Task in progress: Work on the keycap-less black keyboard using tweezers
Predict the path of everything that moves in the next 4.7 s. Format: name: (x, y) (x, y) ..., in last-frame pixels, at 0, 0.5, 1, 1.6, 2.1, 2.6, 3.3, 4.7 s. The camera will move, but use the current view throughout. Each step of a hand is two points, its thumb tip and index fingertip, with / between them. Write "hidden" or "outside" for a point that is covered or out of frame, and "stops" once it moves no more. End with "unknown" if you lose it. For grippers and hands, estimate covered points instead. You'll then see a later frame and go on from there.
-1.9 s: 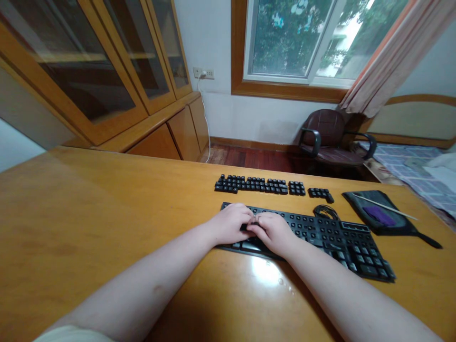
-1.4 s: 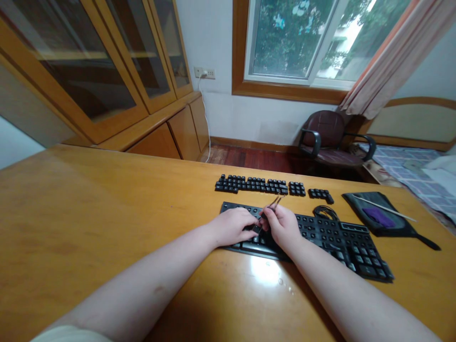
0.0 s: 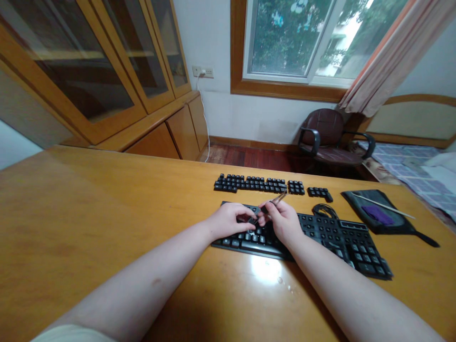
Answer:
black keycap: (253, 221) (247, 215) (246, 215) (236, 202) (244, 206) (241, 199) (245, 192) (240, 190)
left hand: (253, 229)/(256, 221) (254, 220)/(257, 216) (252, 226)/(255, 214) (246, 207)/(246, 204) (246, 210)/(252, 202) (242, 203)/(245, 198) (246, 195)/(250, 188) (244, 194)/(242, 192)
right hand: (265, 203)/(260, 208) (259, 215)/(251, 216) (260, 211)/(251, 213) (261, 211)/(253, 216) (259, 212)/(252, 216) (260, 211)/(253, 215) stops

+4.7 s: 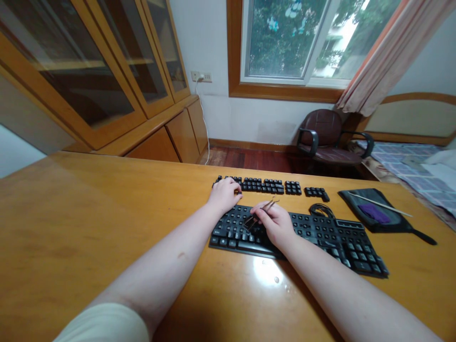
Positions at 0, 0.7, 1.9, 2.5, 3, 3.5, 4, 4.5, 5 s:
tweezer-like wire keycap puller: (261, 212) (262, 211) (256, 211) (258, 212) (270, 204) (277, 201) stops
black keycap: hidden hidden hidden hidden (257, 218) (258, 211) (238, 184) (247, 198) (246, 201)
left hand: (242, 196)/(240, 193) (240, 194)/(238, 189) (254, 242)/(253, 223) (256, 235)/(252, 227) (259, 225)/(261, 222) (261, 222)/(264, 209) (242, 186)/(241, 182) (248, 202)/(250, 197) (247, 200)/(252, 201)
right hand: (257, 210)/(251, 214) (259, 210)/(252, 213) (250, 218)/(251, 223) (253, 216)/(253, 224) (265, 202)/(263, 212) (281, 193)/(273, 198) (286, 194)/(276, 197) (285, 193)/(275, 199) (281, 194)/(274, 200)

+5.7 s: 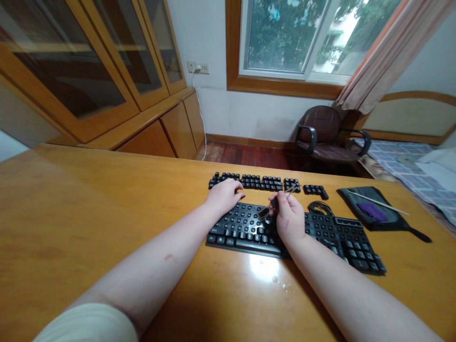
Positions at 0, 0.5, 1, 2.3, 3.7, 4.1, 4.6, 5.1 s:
tweezer-like wire keycap puller: (276, 202) (275, 203) (275, 203) (278, 203) (266, 203) (272, 196) stops
black keyboard: (296, 235) (296, 235) (296, 235) (292, 235) (285, 233) stops
black keycap: hidden hidden hidden hidden (255, 223) (256, 200) (253, 201) (252, 198)
left hand: (242, 193)/(242, 191) (242, 196)/(242, 195) (240, 192)/(241, 192) (251, 256)/(265, 205) (257, 231)/(251, 225) (258, 205)/(260, 200) (258, 203)/(263, 201) (259, 202)/(260, 197)
right hand: (280, 193)/(271, 200) (279, 192)/(271, 200) (280, 193)/(271, 200) (273, 196)/(271, 202) (263, 202)/(258, 209) (275, 192)/(268, 194) stops

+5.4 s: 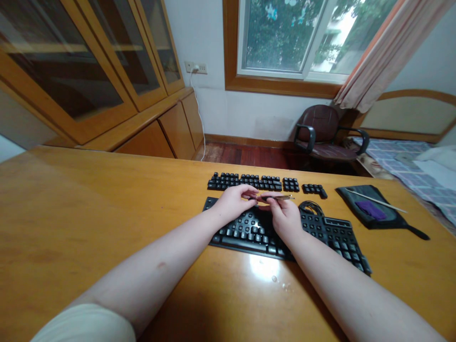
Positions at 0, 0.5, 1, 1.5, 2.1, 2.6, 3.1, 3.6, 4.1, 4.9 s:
tweezer-like wire keycap puller: (269, 199) (271, 201) (270, 197) (272, 192) (277, 189) (277, 189) (277, 190) stops
black keycap: (253, 199) (253, 197) (253, 197) (254, 196) (250, 194) (248, 190) (248, 192) (244, 192) (249, 190) (244, 194)
left hand: (256, 202)/(259, 194) (254, 203)/(258, 189) (254, 202)/(259, 188) (253, 200)/(263, 192) (252, 196)/(256, 196) (247, 194)/(252, 179) (252, 197)/(252, 190) (245, 194)/(249, 192) (246, 194)/(253, 183) (245, 198)/(246, 195)
right hand: (269, 198)/(261, 196) (267, 202)/(258, 197) (269, 198)/(262, 193) (276, 190)/(268, 189) (284, 185)/(277, 185) (285, 186)/(277, 186) (284, 187)/(275, 187) stops

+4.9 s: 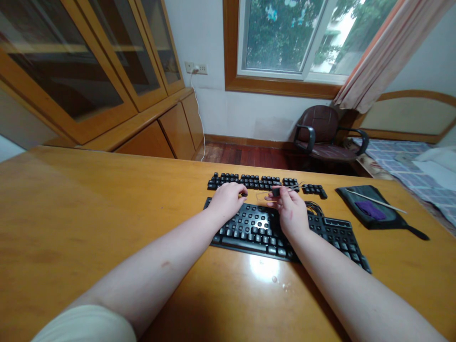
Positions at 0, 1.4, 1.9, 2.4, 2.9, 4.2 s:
left hand: (245, 198)/(246, 195) (242, 197)/(245, 197) (237, 190)/(241, 191) (240, 195)/(245, 194) stops

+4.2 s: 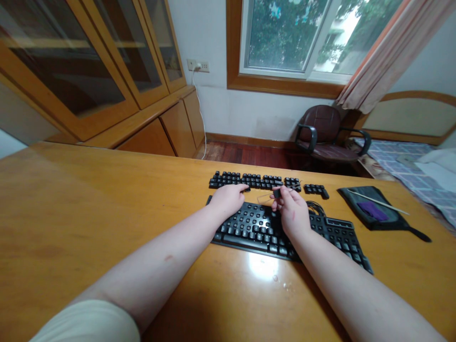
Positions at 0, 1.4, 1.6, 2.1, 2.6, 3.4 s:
left hand: (240, 194)/(248, 187) (247, 197)/(247, 197) (247, 195)/(245, 196) (247, 190)/(246, 190) (243, 196)/(248, 193) (243, 194)/(246, 194)

